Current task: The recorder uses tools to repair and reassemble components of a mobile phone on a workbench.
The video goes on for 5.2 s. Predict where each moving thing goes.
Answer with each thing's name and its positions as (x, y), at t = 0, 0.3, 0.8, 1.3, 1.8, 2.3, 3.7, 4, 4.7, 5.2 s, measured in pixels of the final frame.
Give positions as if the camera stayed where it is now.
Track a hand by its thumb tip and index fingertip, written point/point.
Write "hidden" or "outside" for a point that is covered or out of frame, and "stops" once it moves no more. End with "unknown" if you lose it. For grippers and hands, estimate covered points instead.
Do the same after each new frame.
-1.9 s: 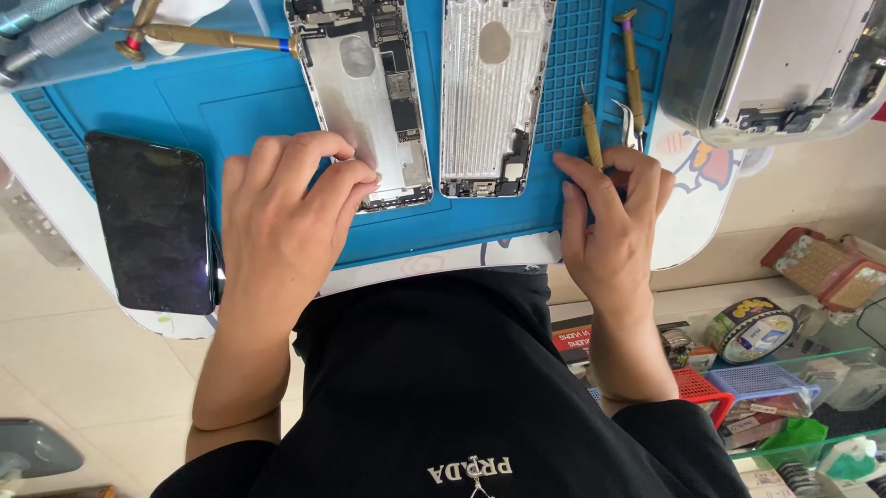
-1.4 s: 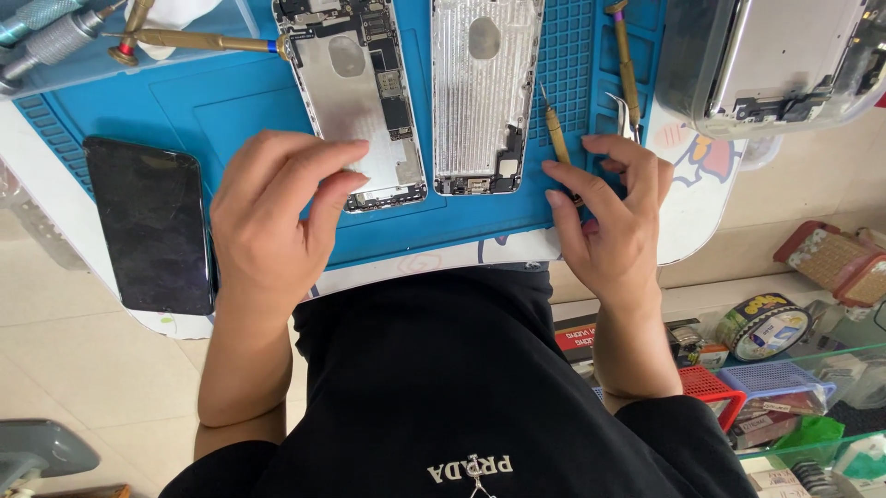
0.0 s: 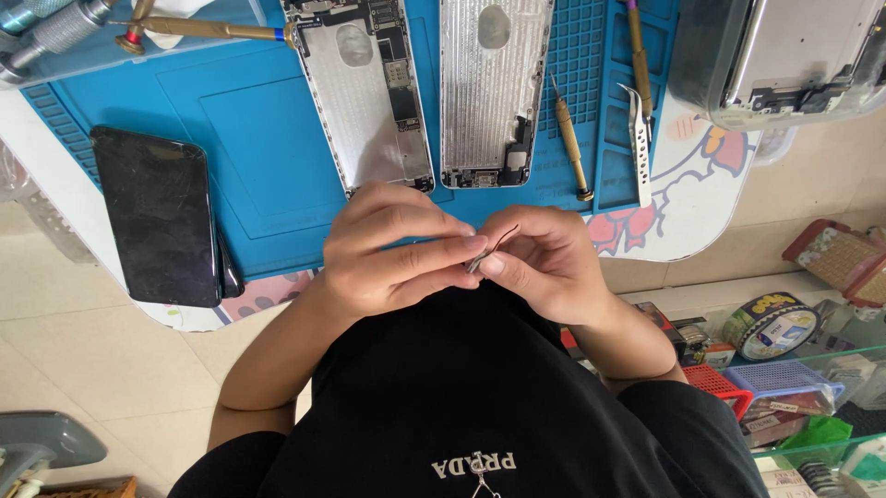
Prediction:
thin black antenna cable with metal bracket: (490, 250) (489, 283) (476, 255) (494, 194) (494, 150) (489, 151) hidden hidden (476, 153) (477, 146)
left hand: (481, 280)/(475, 242) (477, 266)/(474, 254) (462, 253)/(465, 216) (487, 194)/(494, 170) (479, 154)/(486, 132) (478, 154)/(472, 144) (468, 140)/(458, 137) (465, 141)/(461, 136) (455, 143)/(460, 135) (456, 139)/(471, 122)
right hand: (490, 257)/(482, 250) (484, 253)/(481, 238) (489, 229)/(491, 219) (509, 181)/(513, 175) (572, 139)/(578, 140) (550, 154)/(556, 149) (513, 185)/(522, 172) (511, 180)/(516, 170) (493, 189)/(493, 178) (498, 187)/(498, 174)

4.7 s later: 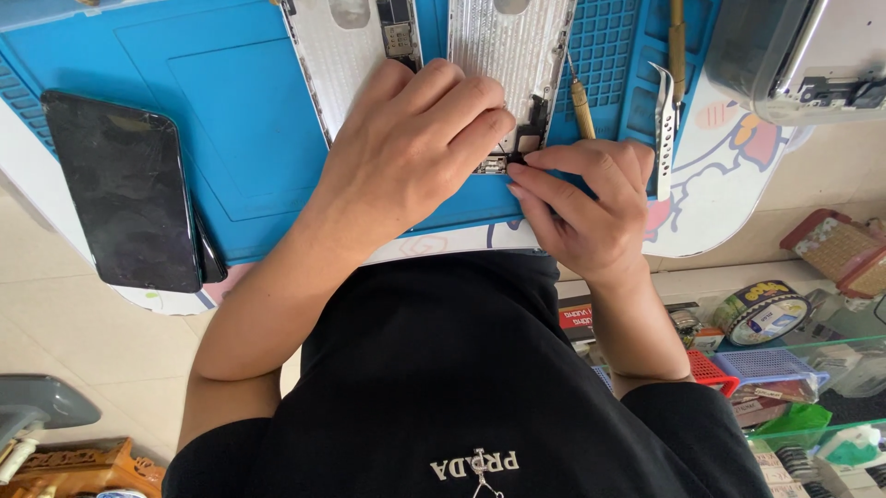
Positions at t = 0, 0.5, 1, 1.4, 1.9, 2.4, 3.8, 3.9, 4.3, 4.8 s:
thin black antenna cable with metal bracket: (500, 145) (502, 141) (503, 138) (507, 130) (512, 121) (521, 129) (516, 123) (515, 126) (513, 128) (497, 102)
left hand: (476, 132)/(483, 123) (478, 127)/(497, 110) (480, 126)/(492, 109) (481, 122)/(489, 113) (482, 103)/(500, 89) (480, 121)/(508, 96) stops
right hand: (514, 183)/(516, 172) (520, 180)/(522, 168) (527, 176)/(518, 162) (540, 181)/(525, 158) (546, 177)/(531, 155) (571, 171)/(552, 147) (547, 177)/(535, 146) (544, 177)/(530, 148) (519, 178)/(517, 153) (514, 174)/(514, 150)

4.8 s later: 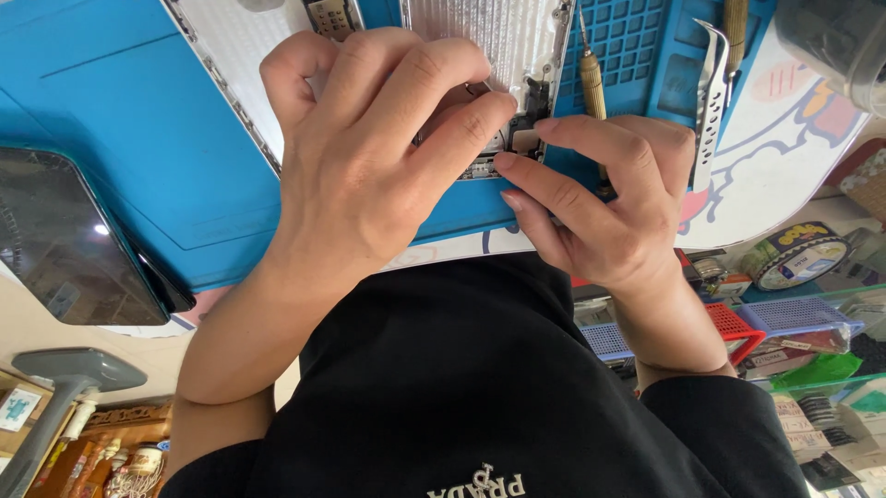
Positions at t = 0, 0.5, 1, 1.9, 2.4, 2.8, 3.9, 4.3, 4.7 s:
brass precision screwdriver with black cap: (594, 100) (594, 100) (594, 100) (599, 216) (639, 182) (592, 212) (513, 228) hidden hidden
thin black antenna cable with metal bracket: (478, 94) (486, 100) (496, 126) (477, 108) stops
left hand: (456, 140)/(486, 107) (458, 131)/(486, 107) (447, 130)/(478, 103) (447, 193)/(463, 160) (457, 194)/(459, 172) (463, 199)/(468, 168) (462, 212)/(464, 183) (457, 209)/(460, 188) (456, 204)/(461, 181)
right hand: (507, 186)/(504, 160) (527, 178)/(525, 160) (549, 180)/(547, 167) (637, 201)/(681, 170) (574, 256)/(634, 194) (587, 241)/(566, 192) (513, 289)/(529, 273) (488, 317)/(483, 261) (499, 291)/(472, 246)

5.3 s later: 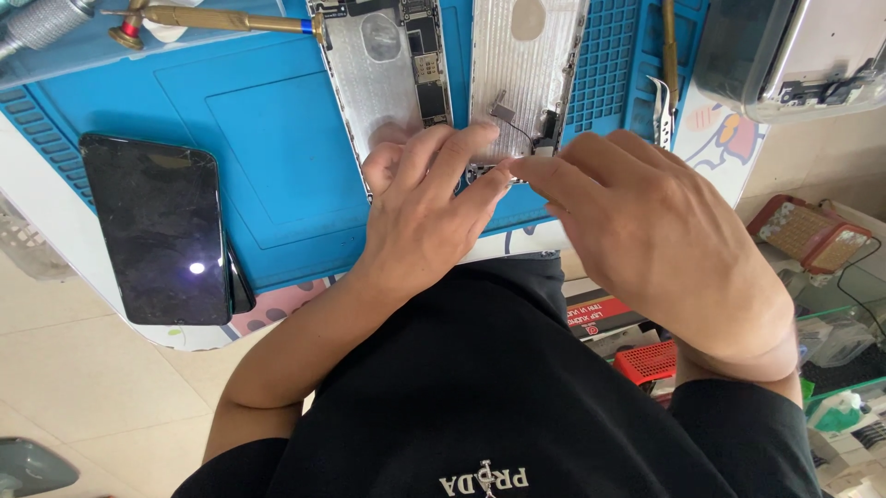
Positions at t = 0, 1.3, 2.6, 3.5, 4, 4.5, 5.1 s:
brass precision screwdriver with black cap: hidden (603, 180) (600, 179) (604, 169) (598, 171) (580, 188) (582, 190)
left hand: (502, 186)/(502, 173) (506, 185)/(510, 160) (506, 183)/(511, 170) (497, 226)/(495, 204) (510, 227)/(525, 181) stops
right hand: (554, 206)/(524, 161) (581, 173)/(587, 163) (580, 169)/(587, 160) (569, 162)/(593, 149) (596, 176)/(602, 160) (566, 184)/(578, 171) (570, 186)/(582, 176)

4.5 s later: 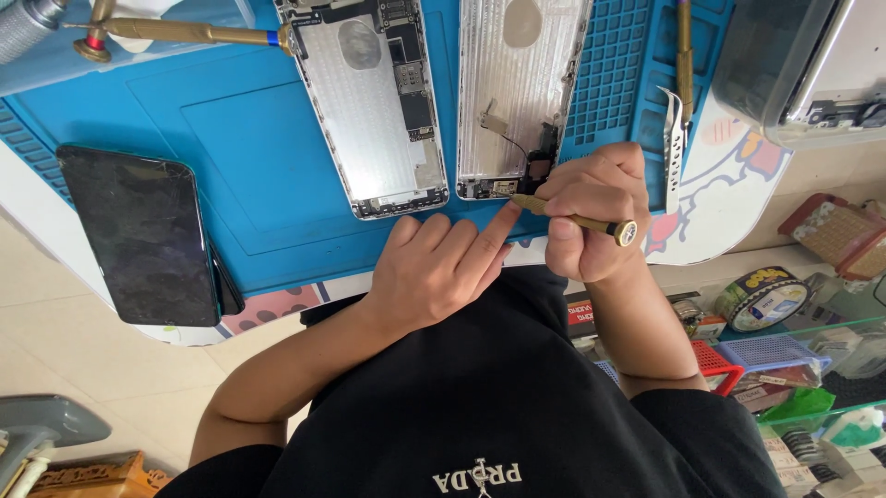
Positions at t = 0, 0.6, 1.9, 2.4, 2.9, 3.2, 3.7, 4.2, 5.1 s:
brass precision screwdriver with black cap: (568, 214) (569, 218) hidden hidden hidden hidden hidden (530, 242) (471, 256)
left hand: (503, 245)/(513, 202) (504, 247)/(512, 205) (499, 264)/(502, 229) (495, 265)/(499, 226) (498, 263)/(499, 223) (499, 261)/(501, 217) (497, 260)/(505, 215) (497, 256)/(506, 213) (383, 292)/(359, 286)
right hand: (553, 211)/(567, 197) (557, 213)/(570, 202) (542, 273)/(507, 227) (536, 263)/(484, 221) (546, 255)/(498, 200) (539, 260)/(504, 209) (501, 277)/(483, 217) (525, 252)/(521, 208) (465, 248)/(462, 216)

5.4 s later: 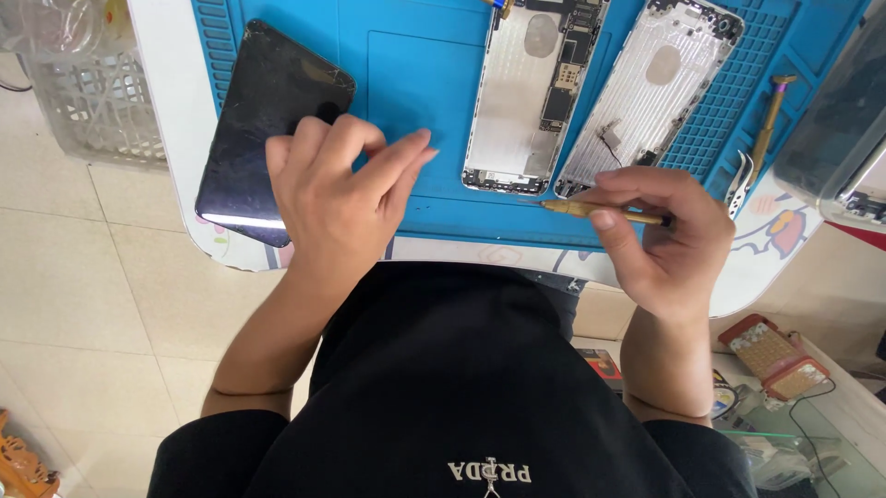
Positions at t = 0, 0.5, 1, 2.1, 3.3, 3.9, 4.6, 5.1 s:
brass precision screwdriver with black cap: (602, 212) (682, 224) (678, 223) (670, 217) (629, 228) hidden hidden hidden
left hand: (437, 153)/(427, 135) (442, 162)/(427, 108) (558, 233)/(585, 195) (564, 212)/(582, 186) (548, 208)/(581, 182) stops
right hand: (600, 206)/(615, 186) (681, 227)/(685, 214) (672, 214)/(667, 200) (647, 217)/(644, 203) (600, 225)/(626, 211) (610, 221)/(609, 170) (614, 239)/(610, 208) (610, 235)/(612, 207)

